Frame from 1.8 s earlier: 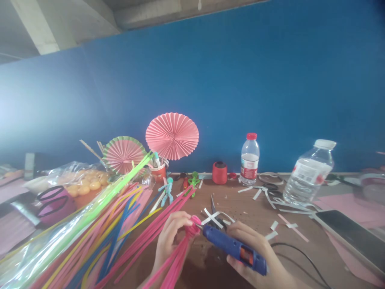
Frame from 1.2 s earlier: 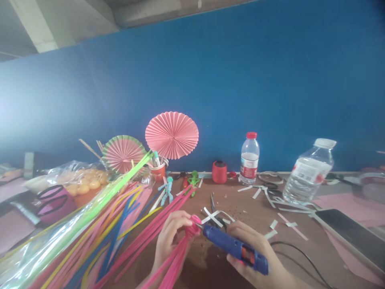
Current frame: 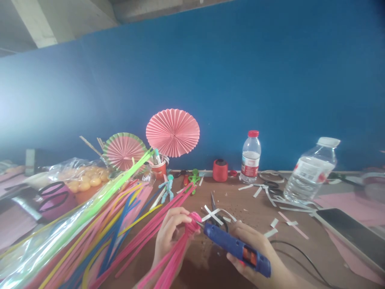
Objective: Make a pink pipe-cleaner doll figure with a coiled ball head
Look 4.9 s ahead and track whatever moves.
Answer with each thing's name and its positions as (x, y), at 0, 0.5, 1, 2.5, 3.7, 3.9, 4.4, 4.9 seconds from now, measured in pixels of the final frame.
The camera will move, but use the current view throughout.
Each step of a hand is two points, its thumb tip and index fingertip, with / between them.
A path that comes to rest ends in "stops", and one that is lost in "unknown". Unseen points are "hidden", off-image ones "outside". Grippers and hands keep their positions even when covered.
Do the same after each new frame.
pink pipe-cleaner doll with coiled ball head: (186, 234) (186, 235) (186, 234) (183, 232) (195, 231) (202, 240) (204, 242) (205, 243)
blue hot glue gun: (235, 248) (236, 249) (237, 250) (236, 251) (246, 211) stops
left hand: (195, 230)/(192, 224) (195, 230)/(191, 224) (197, 231)/(189, 224) (195, 229)/(183, 220) (202, 236)/(198, 223) (210, 249)/(205, 233) (213, 250)/(209, 236) (213, 251)/(209, 237)
right hand: (230, 253)/(234, 252) (231, 253)/(237, 255) (232, 255)/(237, 256) (232, 256)/(237, 256) (237, 234)/(229, 225) (227, 252)/(223, 232) (227, 251)/(223, 238) (228, 253)/(224, 241)

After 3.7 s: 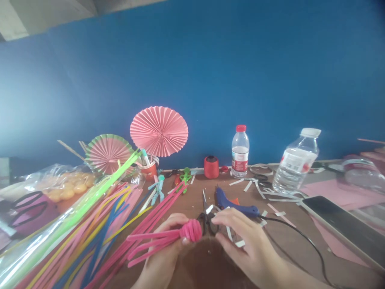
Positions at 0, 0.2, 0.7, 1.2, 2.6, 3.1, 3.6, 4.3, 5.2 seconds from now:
pink pipe-cleaner doll with coiled ball head: (182, 233) (188, 242) (189, 245) (190, 245) stops
left hand: (189, 238)/(185, 224) (196, 251)/(191, 234) (199, 251)/(195, 237) (199, 252)/(196, 238) (203, 252)/(202, 239) (203, 255)/(201, 241) (203, 253)/(201, 239) (201, 257)/(197, 237) (204, 261)/(203, 243)
right hand: (224, 232)/(215, 224) (213, 252)/(208, 232) (213, 251)/(208, 238) (213, 253)/(209, 241) (215, 253)/(209, 243) (213, 255)/(208, 245) stops

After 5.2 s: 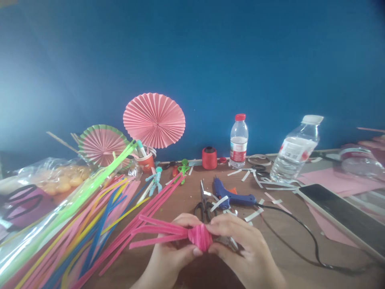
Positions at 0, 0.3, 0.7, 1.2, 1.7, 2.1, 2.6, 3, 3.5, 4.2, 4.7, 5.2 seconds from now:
pink pipe-cleaner doll with coiled ball head: (189, 234) (190, 236) (188, 231) (192, 225) (192, 228) (192, 228) (193, 228) (193, 227) (203, 217) (202, 229) (205, 232) (204, 233)
left hand: (201, 248)/(200, 231) (203, 249)/(202, 234) (198, 246)/(196, 226) (190, 227)/(192, 220) (192, 229)/(191, 230) (197, 229)/(196, 234) (198, 229)/(196, 230) (196, 229)/(192, 227) (206, 260)/(216, 256) (211, 234)/(205, 237) (219, 241)/(214, 243) (219, 242)/(214, 242)
right hand: (210, 244)/(206, 233) (209, 246)/(208, 245) (206, 258)/(212, 221) (210, 240)/(210, 221) (210, 241)/(207, 228) (209, 241)/(205, 227) (209, 240)/(202, 225) (206, 248)/(206, 213) (218, 223)/(212, 208) (215, 224)/(215, 226) (216, 229)/(213, 236) (214, 230)/(212, 235)

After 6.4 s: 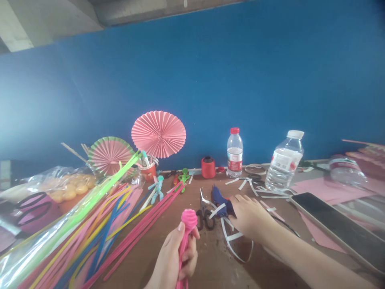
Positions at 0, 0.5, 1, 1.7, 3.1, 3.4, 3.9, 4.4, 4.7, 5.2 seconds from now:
pink pipe-cleaner doll with coiled ball head: (187, 231) (186, 230) (184, 225) (181, 218) (182, 218) (181, 217) (181, 217) (179, 218) stops
blue hot glue gun: (225, 205) (226, 196) (221, 233) (216, 234) (220, 238) (221, 237) (221, 237) (221, 234) (220, 233) (219, 230)
right hand: (235, 210)/(231, 204) (233, 202)/(227, 197) (220, 241)/(217, 234) (215, 243)/(212, 235) (214, 246)/(221, 241) (216, 246)/(223, 242) (216, 244)/(223, 241) (216, 242)/(226, 240) (216, 242)/(226, 240) (216, 238)/(218, 229)

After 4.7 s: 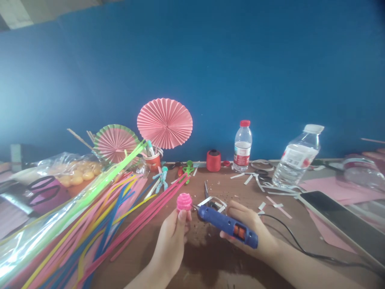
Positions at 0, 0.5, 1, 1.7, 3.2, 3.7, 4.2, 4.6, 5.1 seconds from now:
pink pipe-cleaner doll with coiled ball head: (184, 207) (183, 208) (191, 212) (207, 227) (208, 223) (210, 229) stops
blue hot glue gun: (226, 225) (225, 221) (226, 199) (230, 199) stops
left hand: (186, 208)/(189, 224) (186, 208)/(189, 226) (191, 214)/(194, 232) (209, 228)/(207, 249) unknown
right hand: (221, 233)/(232, 232) (222, 229)/(224, 221) (240, 204)/(235, 198) (217, 231)/(212, 221) (211, 235)/(205, 204) (217, 218)/(211, 206) (216, 230)/(211, 218) (218, 234)/(215, 223) (218, 236)/(217, 222)

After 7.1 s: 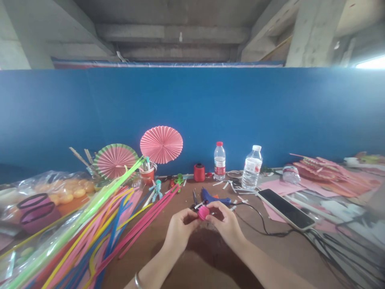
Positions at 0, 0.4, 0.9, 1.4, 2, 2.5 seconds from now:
pink pipe-cleaner doll with coiled ball head: (202, 213) (201, 217) (201, 220) stops
left hand: (201, 220)/(199, 223) (202, 225)/(200, 220) (199, 228)/(200, 219) stops
right hand: (206, 215)/(206, 210) (204, 221)/(204, 215) (205, 227)/(202, 217) (204, 229)/(200, 215) (202, 227)/(201, 219) (202, 227)/(200, 220)

